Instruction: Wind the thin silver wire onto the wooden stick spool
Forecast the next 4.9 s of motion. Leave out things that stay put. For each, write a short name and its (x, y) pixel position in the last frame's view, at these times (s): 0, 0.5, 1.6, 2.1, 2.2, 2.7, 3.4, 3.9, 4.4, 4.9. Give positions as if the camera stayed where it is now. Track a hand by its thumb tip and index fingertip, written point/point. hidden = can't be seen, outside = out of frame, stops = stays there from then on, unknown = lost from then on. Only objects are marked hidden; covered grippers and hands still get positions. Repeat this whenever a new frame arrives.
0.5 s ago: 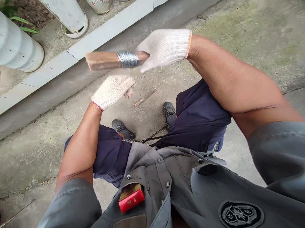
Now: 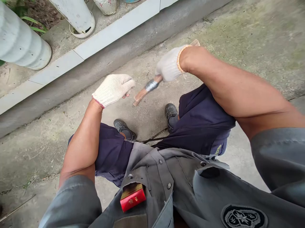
wooden stick with thick silver wire coil: (145, 61) (144, 63) hidden (160, 67) (158, 75) (140, 59) (156, 83) (139, 53) (156, 74) (141, 58)
left hand: (134, 83)/(129, 95) (134, 76)/(135, 87) (132, 79)/(132, 89) (131, 85)/(129, 95) (131, 85)/(130, 94) (130, 79)/(131, 88) (130, 83)/(130, 92) (129, 79)/(135, 84) (130, 85)/(128, 94) (129, 79)/(133, 88)

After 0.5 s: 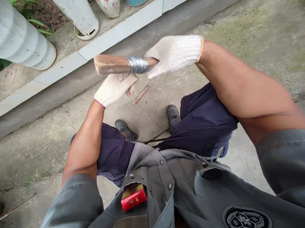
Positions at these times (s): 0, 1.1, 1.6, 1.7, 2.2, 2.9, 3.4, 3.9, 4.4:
wooden stick with thick silver wire coil: (147, 64) hidden (162, 68) (160, 76) (142, 60) (158, 84) (142, 55) (158, 75) (144, 60)
left hand: (136, 77)/(138, 88) (134, 80)/(134, 89) (134, 86)/(131, 95) (134, 86)/(132, 95) (133, 80)/(133, 89) (133, 84)/(132, 93) (132, 80)/(138, 84) (133, 86)/(130, 95) (131, 80)/(135, 88)

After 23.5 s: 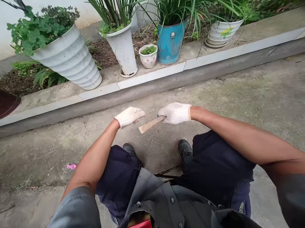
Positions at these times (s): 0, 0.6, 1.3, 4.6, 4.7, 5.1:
plain flat wooden stick: (161, 118) (171, 107) (163, 101) hidden (172, 119) (165, 93)
left hand: (146, 115)/(141, 120) (152, 119)/(146, 125) (155, 118)/(149, 125) (155, 108)/(153, 111) (155, 109)/(153, 111) (157, 108)/(157, 111)
right hand: (164, 121)/(165, 121) (172, 112)/(170, 111) (160, 108)/(164, 106) unknown

